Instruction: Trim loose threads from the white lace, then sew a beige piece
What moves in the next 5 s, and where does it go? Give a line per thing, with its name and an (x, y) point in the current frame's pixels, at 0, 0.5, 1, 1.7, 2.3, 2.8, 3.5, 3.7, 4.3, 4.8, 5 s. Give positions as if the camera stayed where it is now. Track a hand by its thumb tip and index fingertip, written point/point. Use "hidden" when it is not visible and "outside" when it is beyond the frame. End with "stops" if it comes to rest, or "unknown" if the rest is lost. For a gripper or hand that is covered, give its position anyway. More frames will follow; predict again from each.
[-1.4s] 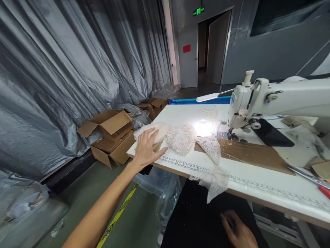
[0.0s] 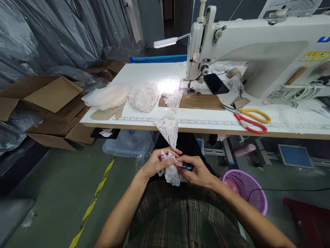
blue thread snips: (186, 167) (174, 150) (178, 149) (184, 146) (175, 151) (173, 148) (169, 151) (169, 152) (185, 143) (183, 155) (182, 169)
white lace piece: (172, 170) (167, 165) (167, 163) (165, 171) (165, 171) (165, 171) (165, 171) (165, 171) hidden hidden hidden
white lace piece: (168, 129) (168, 129) (168, 125) (167, 131) (165, 164) (158, 164) (156, 166) (156, 167) (159, 170) (159, 170) hidden
white lace piece: (173, 100) (173, 100) (173, 100) (172, 103) (166, 127) (167, 125) (167, 125) (167, 125) (167, 124) (169, 160) (167, 176)
white lace piece: hidden hidden hidden hidden (168, 101) (168, 101) (168, 101) (168, 101) (168, 101) (166, 120) (162, 130)
left hand: (175, 159)/(177, 157) (173, 155)/(172, 156) (172, 155)/(170, 159) (163, 148)/(164, 141) (171, 157)/(171, 154) (168, 154)/(168, 156) (167, 155)/(166, 158) (168, 156)/(167, 158) (172, 143)/(170, 145) (167, 150)/(169, 138) (168, 154)/(178, 146)
right hand: (178, 169)/(173, 167) (175, 149)/(174, 158) (173, 153)/(177, 162) (175, 145)/(176, 148) (178, 154)/(175, 162) (174, 149)/(174, 157) (171, 153)/(172, 160) (170, 153)/(173, 160) (176, 143)/(180, 147) (174, 156)/(174, 159) (173, 170)/(175, 176)

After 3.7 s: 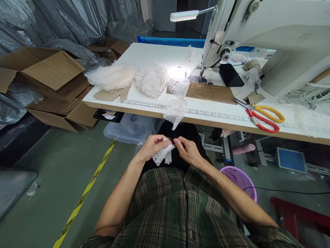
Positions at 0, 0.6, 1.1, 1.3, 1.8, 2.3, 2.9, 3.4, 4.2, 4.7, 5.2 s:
blue thread snips: (173, 141) (191, 133) (188, 145) (186, 158) (178, 137) (183, 138) (190, 139) (193, 128) (188, 141) (176, 138) (182, 137)
white lace piece: (175, 112) (175, 111) (175, 147) (173, 162) (169, 150) (169, 151) (169, 153) hidden hidden hidden hidden
white lace piece: (178, 87) (178, 87) (175, 106) (171, 115) (172, 112) (172, 112) (172, 112) (186, 134) (178, 153) (170, 154) (168, 155)
white lace piece: hidden hidden (193, 76) (191, 80) (190, 82) (190, 82) (190, 82) (197, 96) (182, 116) stops
left hand: (172, 144)/(170, 146) (177, 132)/(174, 134) (173, 137)/(175, 127) (174, 142)/(183, 136) (176, 141)/(176, 142) (176, 142)/(174, 146) (173, 140)/(170, 132) (184, 152)/(180, 153) (180, 153)/(176, 143) (174, 146)/(176, 145) (174, 147)/(173, 151)
right hand: (174, 141)/(176, 149) (182, 133)/(185, 137) (179, 145)/(178, 148) (177, 158)/(178, 164) (179, 136)/(177, 145) (176, 139)/(181, 147) (180, 140)/(184, 142) (184, 128)/(185, 129) (189, 144)/(184, 148) (176, 138)/(176, 147) (175, 143)/(177, 151)

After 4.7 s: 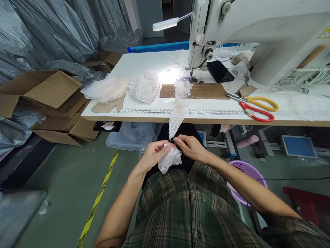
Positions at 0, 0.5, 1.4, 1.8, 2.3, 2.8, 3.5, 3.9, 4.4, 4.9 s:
blue thread snips: (174, 141) (180, 139) (191, 135) (188, 152) (178, 141) (176, 142) (187, 143) (190, 134) (186, 165) (177, 145)
white lace piece: (169, 157) (168, 157) (175, 160) hidden hidden hidden hidden hidden hidden hidden
white lace piece: (176, 119) (176, 119) (183, 122) (173, 156) (170, 155) (169, 156) (170, 157) (157, 152) (157, 152) hidden
white lace piece: (182, 89) (182, 89) (183, 94) (184, 115) (181, 117) (181, 117) (181, 117) (184, 128) (172, 167) (169, 159)
white lace piece: hidden hidden hidden (176, 89) (175, 91) (175, 91) (175, 91) (176, 100) (172, 125) (171, 122)
left hand: (173, 148)/(175, 147) (173, 149)/(173, 153) (183, 143)/(179, 148) (174, 144)/(176, 133) (175, 147)/(175, 146) (173, 146)/(174, 146) (175, 141)/(170, 132) (184, 151)/(182, 151) (173, 151)/(181, 143) (175, 150)/(176, 151)
right hand: (174, 140)/(176, 149) (173, 145)/(177, 152) (181, 138)/(185, 137) (179, 153)/(176, 153) (182, 140)/(179, 149) (177, 141)/(176, 149) (177, 146)/(182, 146) (180, 135)/(185, 140) (176, 170)/(178, 172) (178, 145)/(179, 155)

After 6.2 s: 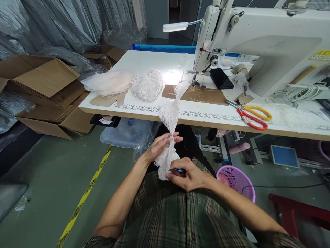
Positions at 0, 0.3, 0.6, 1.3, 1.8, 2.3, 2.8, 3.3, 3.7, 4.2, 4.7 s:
blue thread snips: (178, 171) (178, 148) (174, 139) (172, 139) (185, 128) (178, 169) (177, 141) (172, 141) (173, 143) (185, 144) (190, 143)
white lace piece: (167, 161) (169, 157) (166, 153) (166, 154) (168, 156) (161, 159) hidden hidden hidden hidden hidden
white lace piece: (170, 114) (169, 115) (169, 115) (169, 115) (170, 114) (172, 157) (167, 157) stops
white lace piece: (182, 89) (182, 89) (182, 89) (182, 89) (182, 89) (177, 116) (177, 119) (177, 119) (177, 119) (178, 117) (178, 140)
white lace piece: hidden hidden hidden hidden hidden (173, 89) (173, 93) (173, 93) (173, 93) (173, 93) (178, 112)
left hand: (167, 140)/(177, 135) (173, 145)/(173, 143) (173, 142)/(173, 143) (171, 142)/(170, 146) (167, 151)/(167, 141) (161, 137)/(176, 134) (172, 148)/(173, 148) (172, 147)/(173, 149) (172, 148)/(173, 151) (175, 137)/(171, 130) (186, 160)/(181, 156)
right hand: (168, 179)/(175, 181) (179, 151)/(176, 156) (175, 138)/(174, 146) (172, 142)/(174, 149) (176, 127)/(175, 132) (172, 175)/(178, 176) (181, 142)/(177, 151) (174, 141)/(173, 149) (174, 145)/(175, 152) (177, 145)/(182, 148) (181, 143)/(182, 145)

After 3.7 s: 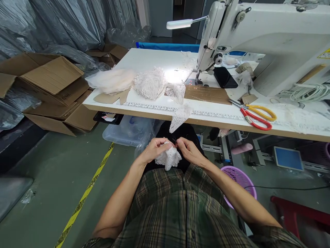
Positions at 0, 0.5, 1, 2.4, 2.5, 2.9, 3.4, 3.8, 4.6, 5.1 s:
blue thread snips: (175, 141) (187, 142) (191, 142) (175, 142) (175, 142) (192, 135) (188, 137) (187, 153) (174, 139) (183, 148)
white lace piece: (179, 116) (180, 115) (180, 138) (170, 155) (170, 156) (171, 156) (170, 156) hidden hidden hidden
white lace piece: (176, 92) (176, 92) (180, 110) (172, 117) (172, 117) (172, 117) (170, 126) (171, 154) (169, 153) (168, 156)
white lace piece: hidden hidden (189, 80) (186, 89) (186, 89) (186, 89) (188, 96) (181, 116) stops
white lace piece: hidden hidden hidden hidden hidden hidden (190, 76) (187, 90) stops
left hand: (174, 146)/(174, 149) (177, 135)/(173, 128) (187, 158)/(182, 154) (176, 147)/(174, 150) (176, 147)/(175, 150) (172, 149)/(172, 140) (164, 131)/(175, 130) (176, 145)/(176, 139) (175, 141)/(173, 145) (174, 140)/(172, 133)
right hand: (176, 143)/(176, 150) (179, 143)/(183, 147) (183, 141)/(183, 143) (176, 143)/(178, 152) (176, 144)/(179, 152) (178, 138)/(185, 138) (181, 137)/(179, 139) (180, 155)/(178, 157) (176, 139)/(175, 147) (175, 152)/(180, 152)

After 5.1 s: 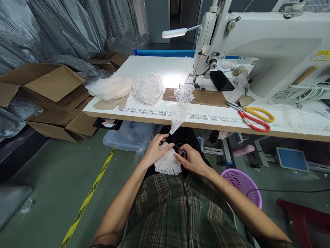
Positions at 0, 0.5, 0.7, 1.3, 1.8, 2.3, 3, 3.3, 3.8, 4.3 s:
blue thread snips: (183, 152) (193, 144) (191, 150) (180, 153) (173, 146) (186, 146) (185, 159) (181, 147) (173, 145) (186, 154)
white lace piece: (168, 161) (162, 150) (162, 150) hidden hidden hidden hidden hidden hidden hidden
white lace piece: (179, 117) (184, 146) (176, 151) (169, 159) (169, 158) (167, 161) hidden hidden hidden hidden
white lace piece: (185, 93) (190, 113) (187, 117) (179, 126) (179, 125) (180, 122) (170, 162) (170, 161) stops
white lace piece: hidden (184, 90) (183, 91) (178, 99) (177, 99) (177, 99) (172, 126) (172, 125) (173, 122) (173, 122)
left hand: (173, 144)/(171, 137) (189, 166)/(185, 170) (181, 155)/(179, 145) (174, 154)/(174, 155) (172, 151)/(172, 154) (172, 138)/(169, 131) (174, 150)/(179, 143) (176, 154)/(174, 154) (173, 152)/(172, 154) (170, 153)/(162, 142)
right hand: (175, 156)/(180, 156) (184, 144)/(187, 144) (182, 149)/(181, 151) (181, 150)/(178, 159) (173, 148)/(175, 156) (181, 149)/(183, 150) (177, 160)/(175, 161) (183, 150)/(179, 156) (173, 147)/(176, 155) (177, 158)/(182, 158)

